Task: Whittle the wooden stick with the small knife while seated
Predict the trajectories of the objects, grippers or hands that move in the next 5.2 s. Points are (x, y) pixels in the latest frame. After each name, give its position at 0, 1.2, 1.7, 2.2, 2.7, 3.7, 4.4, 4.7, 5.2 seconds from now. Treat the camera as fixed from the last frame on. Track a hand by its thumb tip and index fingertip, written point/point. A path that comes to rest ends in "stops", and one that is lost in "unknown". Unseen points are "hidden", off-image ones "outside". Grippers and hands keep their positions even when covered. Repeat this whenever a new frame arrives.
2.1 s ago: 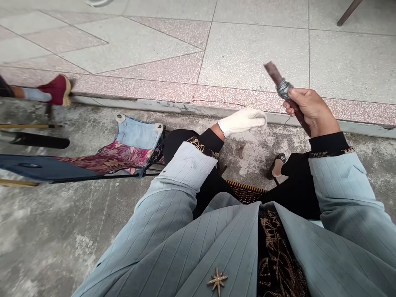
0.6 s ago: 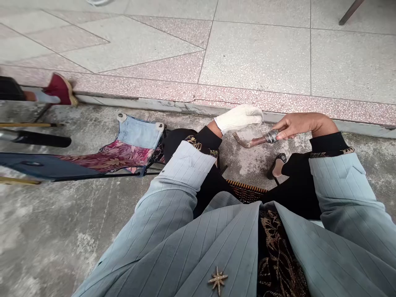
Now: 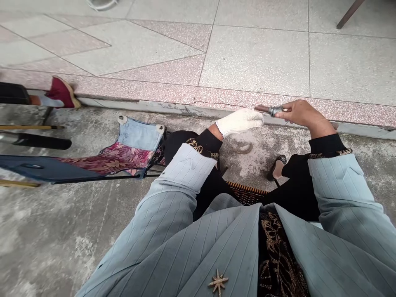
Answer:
reddish-brown stick wrapped with grey cord: (278, 111) (290, 103) (273, 131) (290, 96) (279, 132) (278, 137) (278, 113) (279, 127) (280, 108)
left hand: (261, 126)/(259, 130) (261, 119)/(261, 124) (263, 133)/(259, 136) (269, 129)/(268, 136) (265, 131)/(262, 134) (263, 125)/(262, 129) (266, 133)/(263, 138) (268, 126)/(268, 130) (268, 135)/(266, 139)
right hand: (274, 118)/(278, 116) (292, 104)/(287, 113) (272, 136)/(273, 134) (292, 91)/(285, 102) (276, 137)/(278, 139) (279, 140)/(276, 137) (272, 119)/(278, 114) (279, 133)/(272, 131) (273, 114)/(278, 111)

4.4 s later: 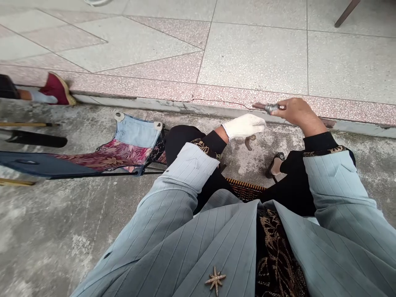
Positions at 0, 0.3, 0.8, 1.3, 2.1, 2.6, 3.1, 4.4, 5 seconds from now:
reddish-brown stick wrapped with grey cord: (276, 109) (276, 121) (278, 103) (275, 118) (270, 99) (257, 111) (239, 130) (245, 138) (233, 153)
crooked grey-brown wooden stick: (249, 142) (249, 142) (249, 142) (256, 133) (265, 120) (253, 122) (259, 118) (261, 119) (258, 108)
left hand: (264, 128)/(261, 133) (265, 121)/(265, 125) (266, 130)/(263, 134) unknown
right hand: (270, 115)/(276, 110) (277, 127)/(270, 126) (271, 109)/(276, 107) (274, 124)/(266, 124) (270, 105)/(269, 94) (259, 115)/(253, 101) (258, 126)/(250, 110) (246, 116)/(249, 123) (237, 102)/(241, 112)

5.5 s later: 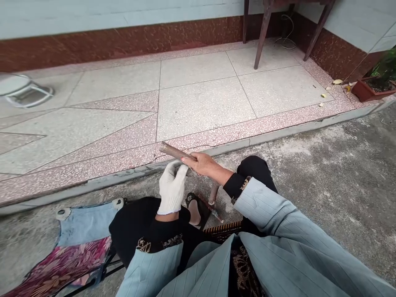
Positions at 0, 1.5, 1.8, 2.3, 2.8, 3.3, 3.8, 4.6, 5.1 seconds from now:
crooked grey-brown wooden stick: (194, 163) (223, 162) (236, 140) (227, 163) (235, 142) (225, 163) (226, 147) (227, 154) (235, 152)
left hand: (185, 164)/(185, 161) (213, 155)/(216, 156) (218, 153)/(223, 156) (211, 155)/(216, 157) (222, 164)/(225, 168) (214, 159)/(217, 162) (216, 158)/(218, 162) (216, 161)/(219, 164) (220, 168)/(221, 170)
right hand: (180, 160)/(192, 165) (219, 168)/(217, 166) (226, 143)/(229, 142) (223, 170)/(225, 171) (223, 145)/(228, 144) (221, 170)/(221, 171) (218, 150)/(221, 152) (221, 162)/(223, 163) (231, 157)/(233, 156)

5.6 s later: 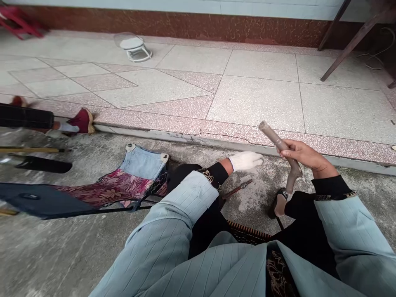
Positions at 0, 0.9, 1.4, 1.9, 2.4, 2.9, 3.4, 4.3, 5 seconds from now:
crooked grey-brown wooden stick: (286, 152) (278, 165) (283, 156) (273, 171) (280, 152) (276, 176) (290, 147) (291, 143) (280, 164)
left hand: (263, 161)/(260, 164) (261, 159)/(260, 158) (267, 173)/(264, 173) (262, 160)/(259, 160) (267, 167)/(266, 168) (264, 165)/(263, 164) (268, 167)/(266, 167) (268, 164)/(266, 164) (262, 154)/(260, 153)
right hand: (280, 153)/(275, 148) (277, 174)/(271, 172) (275, 159)/(279, 157) (272, 178)/(267, 175) (272, 153)/(276, 156) (276, 183)/(278, 181) (280, 147)/(285, 151) (286, 142)/(289, 145) (279, 171)/(273, 169)

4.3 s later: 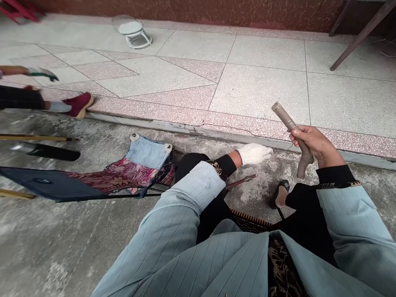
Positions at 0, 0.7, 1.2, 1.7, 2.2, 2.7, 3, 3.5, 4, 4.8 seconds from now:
crooked grey-brown wooden stick: (296, 134) (284, 156) (293, 137) (277, 166) (296, 139) (278, 165) (301, 134) (289, 139) (279, 138) (284, 142)
left hand: (271, 155)/(269, 155) (265, 145)/(263, 144) (273, 159)/(269, 157) (268, 153)/(264, 152) (269, 157)/(266, 156) (264, 146)/(263, 145) (268, 153)/(267, 153) (266, 149)/(265, 147) (258, 141)/(255, 143) (263, 144)/(262, 146)
right hand: (291, 132)/(293, 137) (283, 162)/(277, 160) (285, 137)/(287, 141) (279, 175)/(276, 172) (287, 139)/(290, 140) (278, 174)/(277, 173) (294, 130)/(296, 134) (281, 142)/(284, 141) (274, 144)/(274, 144) (282, 152)/(276, 149)

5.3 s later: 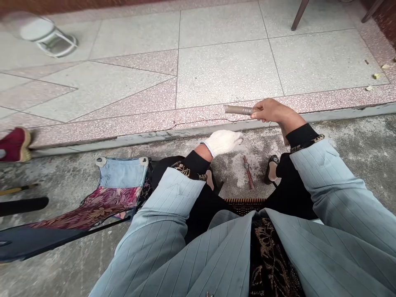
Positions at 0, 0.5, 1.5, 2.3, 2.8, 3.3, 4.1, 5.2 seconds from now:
crooked grey-brown wooden stick: (257, 112) (247, 121) (248, 130) (255, 135) (255, 112) (252, 112) (259, 132) (270, 158)
left hand: (241, 141)/(239, 142) (238, 132)/(237, 134) (234, 129)/(233, 130) (236, 131)/(234, 132) (239, 134)/(234, 134) (230, 127)/(229, 128) (235, 134)/(234, 135) (246, 140)/(243, 137)
right hand: (251, 119)/(254, 119) (245, 132)/(242, 133) (249, 136)/(244, 135) (254, 143)/(249, 142) (249, 118)/(252, 119) (247, 121)/(246, 119) (254, 143)/(253, 139) (275, 164)/(267, 160)

